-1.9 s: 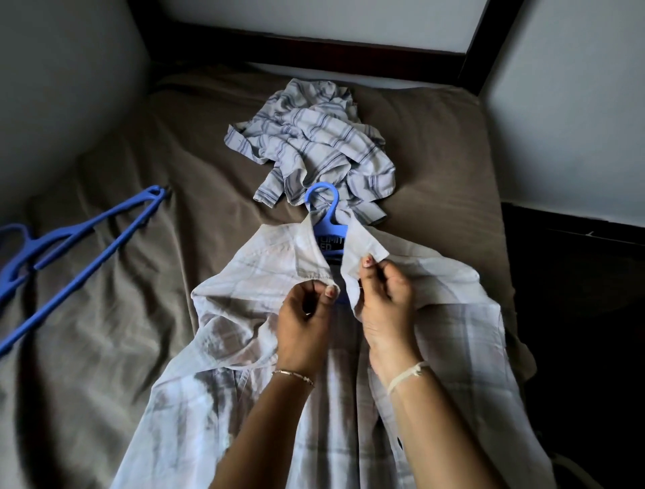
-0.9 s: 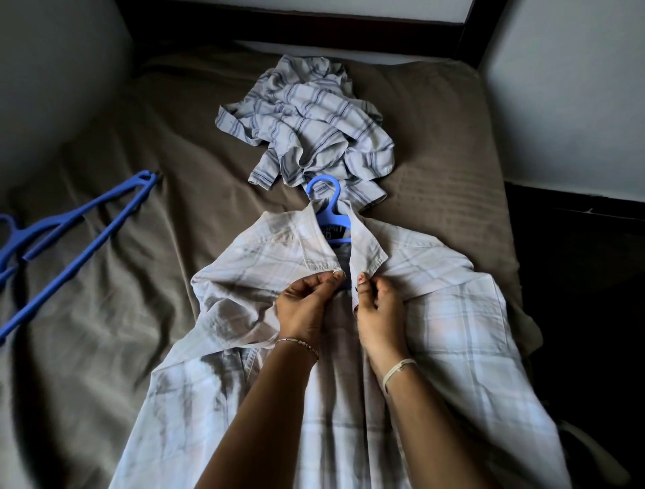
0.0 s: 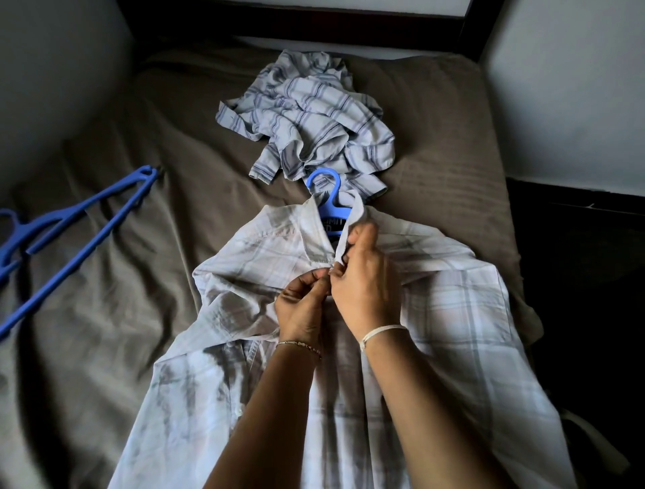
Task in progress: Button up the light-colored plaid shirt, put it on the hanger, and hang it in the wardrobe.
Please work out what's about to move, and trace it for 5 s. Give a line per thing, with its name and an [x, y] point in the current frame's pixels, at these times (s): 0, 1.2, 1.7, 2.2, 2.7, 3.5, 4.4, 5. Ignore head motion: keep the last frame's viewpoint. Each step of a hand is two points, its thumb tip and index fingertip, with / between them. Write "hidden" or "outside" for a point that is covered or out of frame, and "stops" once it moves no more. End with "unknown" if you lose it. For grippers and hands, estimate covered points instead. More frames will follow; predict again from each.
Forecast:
light plaid button-up shirt: [341, 351] [339, 349] [336, 351] [339, 350] [339, 352] [338, 354] [340, 356] [334, 387]
left hand: [332, 277]/[331, 274] [329, 280]/[330, 277] [338, 279]/[335, 278] [326, 275]/[325, 278] [328, 275]/[332, 276] [329, 279]/[336, 288] [328, 278]/[332, 283] [281, 320]/[275, 316]
right hand: [338, 260]/[351, 234] [345, 273]/[367, 264] [338, 278]/[361, 258] [329, 277]/[354, 264] [335, 282]/[334, 271] [331, 279]/[332, 276] [335, 279]/[338, 275] [375, 341]/[385, 335]

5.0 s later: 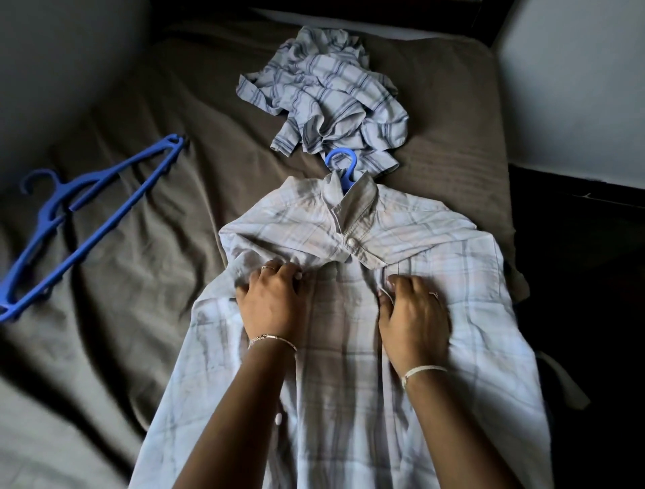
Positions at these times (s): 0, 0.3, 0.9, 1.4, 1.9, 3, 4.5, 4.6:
light plaid button-up shirt: [348, 333] [350, 340] [354, 346] [360, 326] [356, 312] [357, 337] [342, 334] [342, 335]
left hand: [304, 274]/[297, 272] [322, 278]/[315, 279] [341, 288]/[327, 311] [341, 261]/[323, 197] [344, 242]/[317, 208] [348, 268]/[342, 267] [345, 295]/[345, 292] [345, 295]/[345, 292]
right hand: [384, 297]/[393, 292] [378, 298]/[391, 286] [384, 290]/[397, 291] [387, 265]/[390, 261] [379, 256]/[380, 238] [420, 321]/[415, 294] [354, 303]/[350, 298] [354, 300]/[350, 293]

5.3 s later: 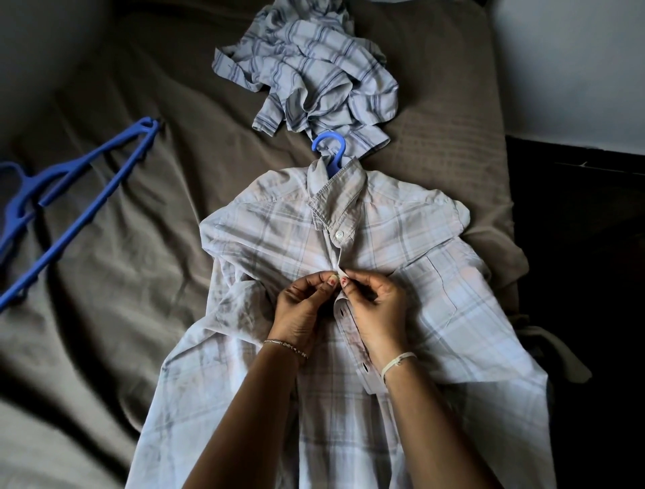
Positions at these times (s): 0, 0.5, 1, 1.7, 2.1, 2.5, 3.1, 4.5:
light plaid button-up shirt: [336, 323] [337, 323] [337, 323] [337, 363] [336, 370] [335, 364] stops
left hand: [336, 285]/[339, 278] [342, 276]/[340, 283] [330, 283]/[338, 282] [301, 333]/[295, 321] [300, 329]/[298, 321] [321, 320]/[318, 311] [340, 328]/[333, 332] [331, 339]/[332, 340]
right hand: [342, 280]/[342, 270] [338, 287]/[351, 278] [337, 287]/[357, 276] [371, 355]/[371, 350] [355, 380]/[344, 355] [340, 338]/[341, 322] [345, 335]/[348, 328] [337, 343]/[337, 339]

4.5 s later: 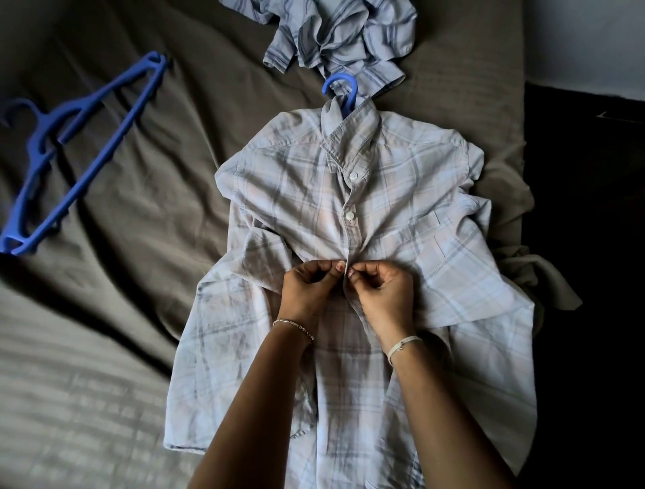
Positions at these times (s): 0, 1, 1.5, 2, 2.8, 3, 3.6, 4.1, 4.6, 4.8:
light plaid button-up shirt: [346, 289] [346, 290] [346, 293] [349, 303] [350, 333] [351, 324] [350, 291] [362, 233] [385, 88] [382, 90]
blue plastic hanger: [348, 105] [348, 105] [348, 105] [348, 105] [348, 105] [348, 105] [348, 105] [347, 112] outside outside
left hand: [344, 268]/[345, 268] [340, 269]/[343, 264] [341, 271]/[341, 262] [318, 334]/[288, 318] [289, 387]/[290, 396] [309, 431]/[312, 435] [326, 206]/[316, 231] [314, 154]/[295, 123] outside outside
right hand: [350, 273]/[350, 268] [345, 266]/[344, 264] [342, 269]/[349, 263] [359, 333]/[373, 307] [391, 383]/[380, 377] [367, 409]/[358, 396] [367, 229]/[361, 225] [391, 141]/[408, 131] outside outside

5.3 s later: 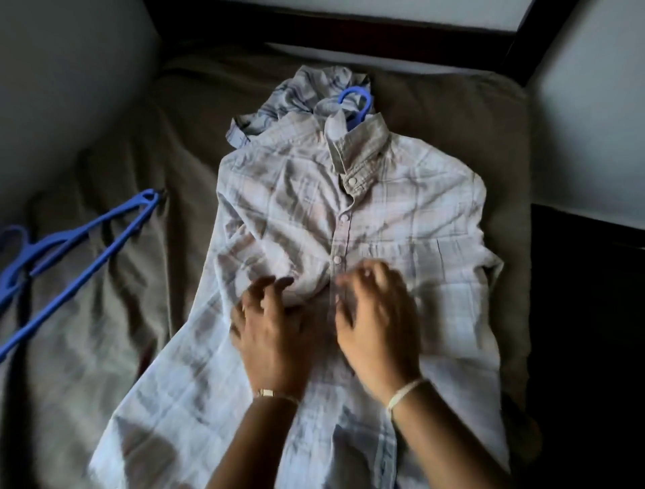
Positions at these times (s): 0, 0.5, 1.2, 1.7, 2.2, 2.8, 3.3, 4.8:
light plaid button-up shirt: [341, 297] [325, 347] [315, 371] [309, 381] [304, 392] [289, 417] [320, 340] [323, 350]
left hand: [310, 312]/[287, 286] [266, 432]/[261, 422] outside/[289, 486] [361, 474]/[346, 448] [306, 484]/[294, 478] [281, 428]/[288, 419] [303, 310]/[300, 305] [318, 344]/[319, 344]
right hand: [343, 301]/[344, 285] outside/[331, 427] outside outside outside outside [307, 332]/[330, 320] [325, 342]/[325, 336]

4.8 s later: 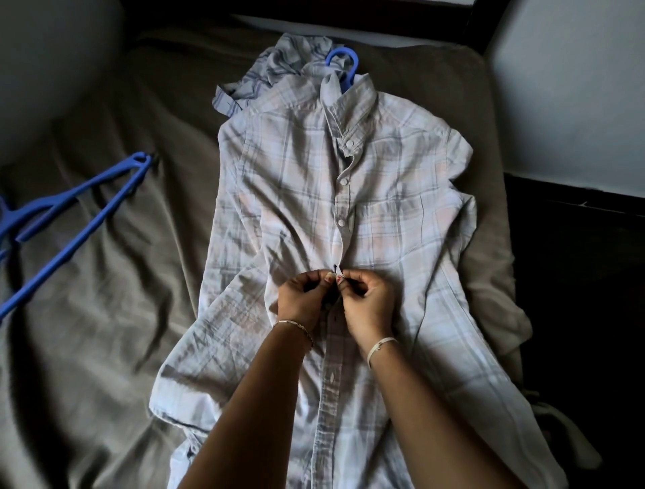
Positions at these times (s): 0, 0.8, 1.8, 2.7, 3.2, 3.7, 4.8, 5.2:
light plaid button-up shirt: [338, 282] [337, 280] [333, 286] [339, 300] [344, 301] [339, 300] [335, 302] [334, 302]
left hand: [331, 279]/[333, 278] [338, 270]/[336, 279] [324, 287]/[320, 279] [335, 302]/[328, 307] [343, 332]/[340, 334] [332, 337]/[335, 337] [333, 330]/[332, 340] [329, 330]/[331, 343]
right hand: [337, 279]/[337, 273] [335, 279]/[337, 276] [329, 297]/[333, 278] [347, 318]/[349, 311] [346, 319]/[347, 327] [339, 331]/[341, 326] [335, 343]/[340, 338] [335, 337]/[337, 333]

